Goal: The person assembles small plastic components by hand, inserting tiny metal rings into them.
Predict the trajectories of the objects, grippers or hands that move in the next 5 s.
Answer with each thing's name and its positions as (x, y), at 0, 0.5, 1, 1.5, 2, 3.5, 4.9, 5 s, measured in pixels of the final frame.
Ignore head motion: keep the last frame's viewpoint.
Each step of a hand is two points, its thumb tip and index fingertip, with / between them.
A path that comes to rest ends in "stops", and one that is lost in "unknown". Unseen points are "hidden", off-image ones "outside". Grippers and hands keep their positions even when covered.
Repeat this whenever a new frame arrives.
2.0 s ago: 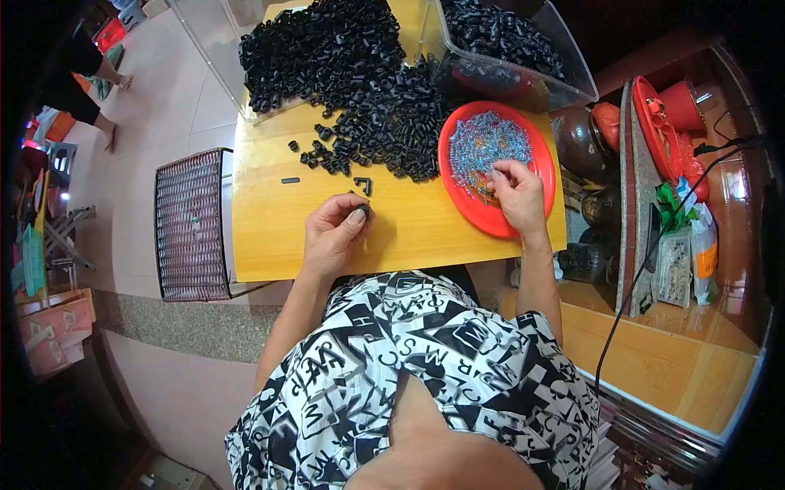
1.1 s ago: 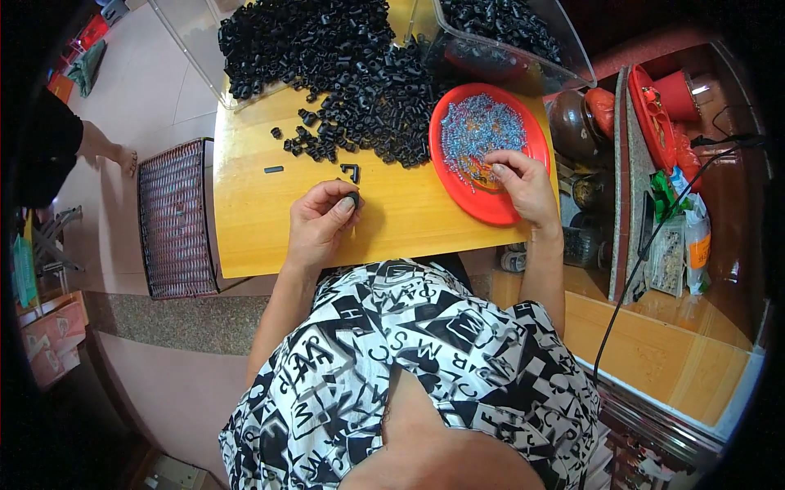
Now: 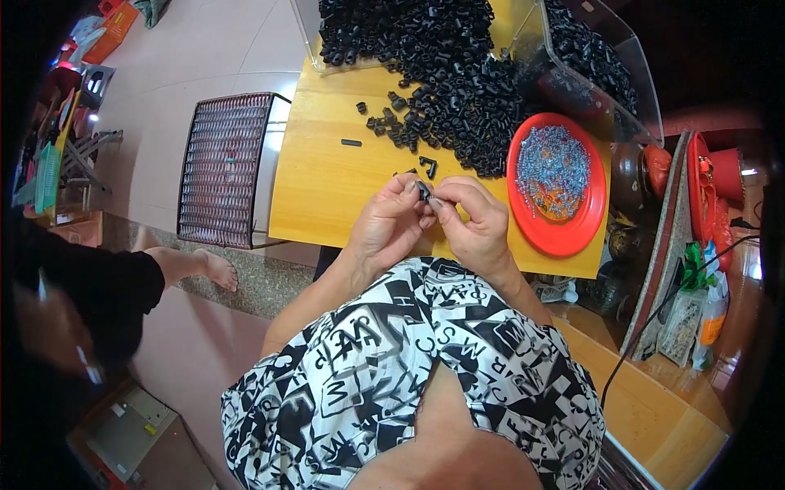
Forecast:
black plastic clip body: (423, 191) (411, 192) (381, 186) (396, 175) (401, 179) (431, 192) (605, 85) (605, 85)
left hand: (412, 185)/(418, 181) (400, 191)/(406, 182) (370, 185)/(380, 176) (385, 176)/(391, 168) (391, 180)/(397, 172) (430, 195)/(434, 187) (407, 168)/(405, 152) (397, 156)/(395, 139)
right hand: (442, 203)/(442, 194) (418, 200)/(422, 186) (373, 101)/(366, 100) (407, 100)/(398, 90) (377, 106)/(374, 102) (443, 194)/(443, 192) (595, 108)/(593, 97) (617, 99)/(614, 89)

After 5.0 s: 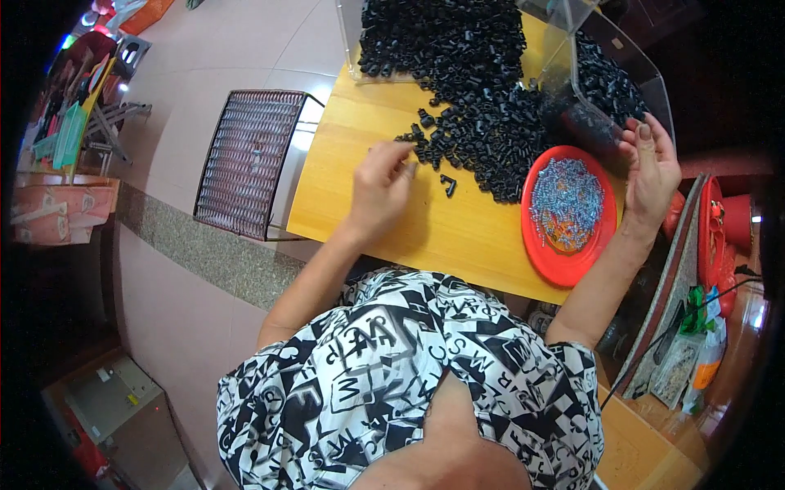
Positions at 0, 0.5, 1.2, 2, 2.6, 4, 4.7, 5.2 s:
black plastic clip body: hidden hidden (421, 167) (436, 224) (423, 221) (435, 207) (437, 208) (441, 210)
left hand: (417, 172)/(417, 156) (420, 119)/(418, 117) (418, 164)/(426, 153) (429, 225)/(442, 204) (419, 230)/(425, 209) (430, 210)/(434, 200) (434, 212)/(438, 203) (437, 214)/(441, 207)
right hand: (630, 135)/(629, 125) (571, 225)/(575, 216) (553, 237)/(553, 228) (448, 228)/(445, 225) (432, 203)/(435, 193) (464, 211)/(461, 199) (448, 209)/(449, 203) (451, 211)/(447, 208)

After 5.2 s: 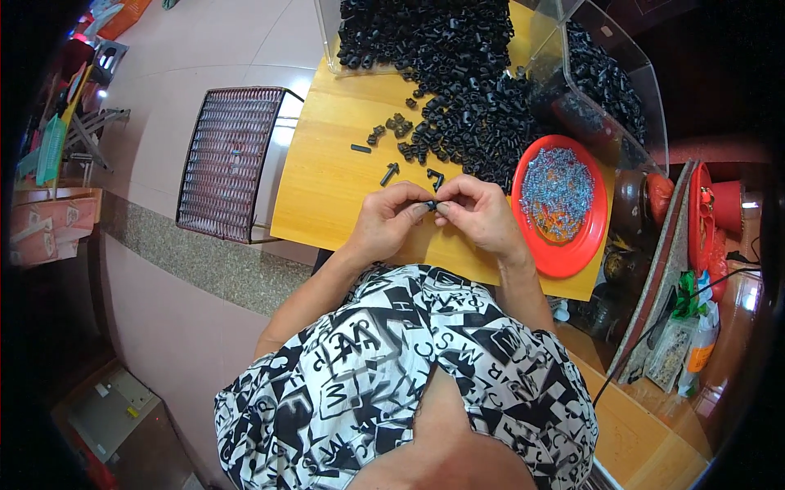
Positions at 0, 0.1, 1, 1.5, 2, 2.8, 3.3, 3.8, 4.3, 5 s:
black plastic clip body: hidden hidden hidden hidden hidden hidden hidden (424, 122) (425, 207) (417, 219)
tiny metal spring: hidden hidden hidden hidden hidden hidden hidden (539, 212) (444, 210) hidden
left hand: (426, 209)/(431, 201) (427, 208)/(431, 201) (423, 211)/(427, 205) (421, 212)/(427, 207) (425, 211)/(427, 191) (400, 173)/(402, 159) (410, 128)/(418, 117) (419, 128)/(425, 112) (420, 212)/(421, 194) (417, 226)/(419, 212)
right hand: (441, 206)/(437, 202) (442, 203)/(438, 200) (435, 212)/(437, 203) (429, 215)/(432, 206) (624, 153)/(625, 143) (543, 228)/(544, 226) (558, 222)/(561, 221) (545, 218)/(546, 206) (457, 216)/(453, 207) (425, 218)/(426, 206)

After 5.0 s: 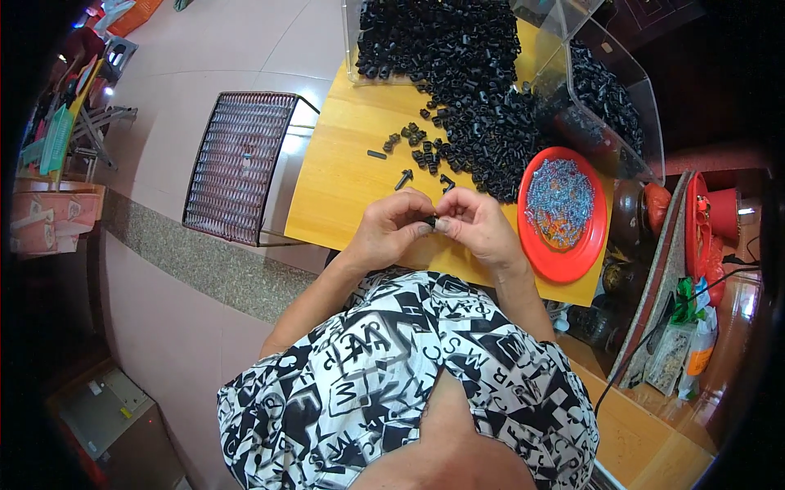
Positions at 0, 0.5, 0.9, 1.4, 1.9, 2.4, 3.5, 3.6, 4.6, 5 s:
black plastic clip body: (430, 223) (417, 211) (413, 207) (413, 202) (436, 210) (441, 216) (441, 217) (440, 217) (446, 211) (446, 212)
small black plastic insert: hidden hidden hidden hidden (471, 217) (447, 215) (445, 217) (444, 217) (449, 209) (449, 211)
left hand: (429, 230)/(432, 216) (414, 219)/(415, 205) (411, 214)/(416, 195) (409, 210)/(413, 193) (432, 216)/(434, 202) (435, 219)/(439, 206) (435, 224)/(438, 219) (435, 223)/(437, 218) (437, 214)/(439, 208) (439, 217)/(441, 209)
right hand: (439, 222)/(439, 211) (429, 204)/(429, 195) (415, 145)/(406, 136) (412, 138)/(409, 133) (473, 220)/(475, 214) (451, 219)/(452, 213) (450, 219)/(450, 214) (449, 219)/(450, 214) (453, 215)/(450, 205) (453, 213)/(454, 208)

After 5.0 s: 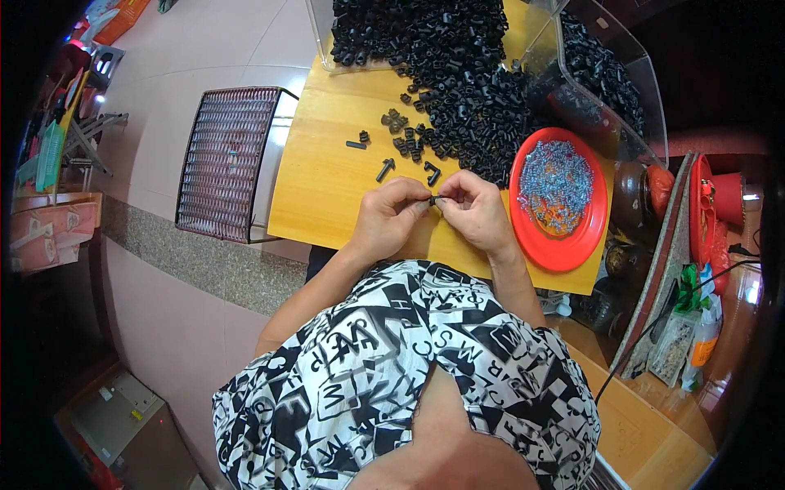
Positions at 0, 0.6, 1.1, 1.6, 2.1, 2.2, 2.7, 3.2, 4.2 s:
left hand: (425, 206)/(426, 198) (423, 210)/(425, 205) (425, 212)/(430, 206) (420, 201)/(423, 196) (423, 209)/(425, 201) (419, 208)/(422, 198) (397, 74)/(386, 35) (397, 40)/(378, 16) (386, 110)/(386, 84)
right hand: (440, 202)/(441, 196) (437, 210)/(438, 203) (431, 215)/(434, 206) (569, 143)/(563, 135) (496, 175)/(502, 166) (502, 182)/(509, 171) (450, 223)/(452, 209) (438, 222)/(440, 214) (437, 217)/(439, 212)

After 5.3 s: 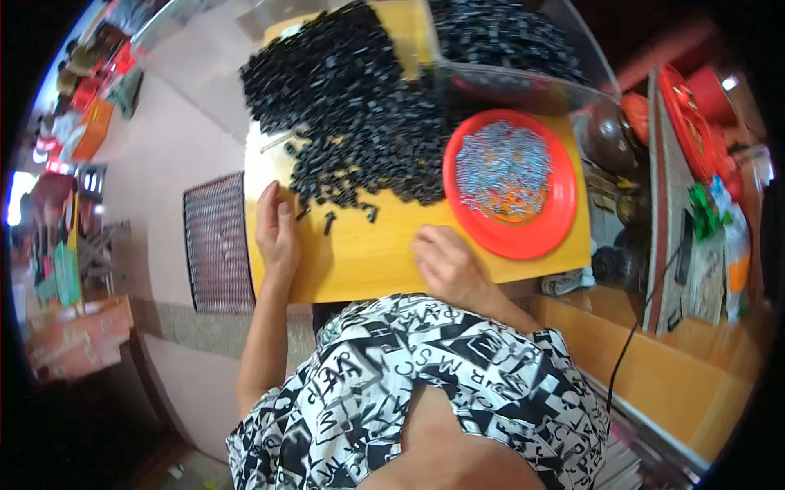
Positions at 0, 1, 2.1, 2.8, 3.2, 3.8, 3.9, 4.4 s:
black plastic clip body: hidden (313, 180) (323, 292) (329, 206) outside hidden hidden (153, 155)
left hand: (281, 200)/(275, 182) (314, 192)/(309, 178) (316, 290)/(322, 292) (309, 201)/(326, 195) (175, 10)/outside unknown
right hand: (416, 265)/(413, 252) (433, 260)/(422, 240) (488, 197)/(486, 182) (510, 159)/(511, 154) unknown

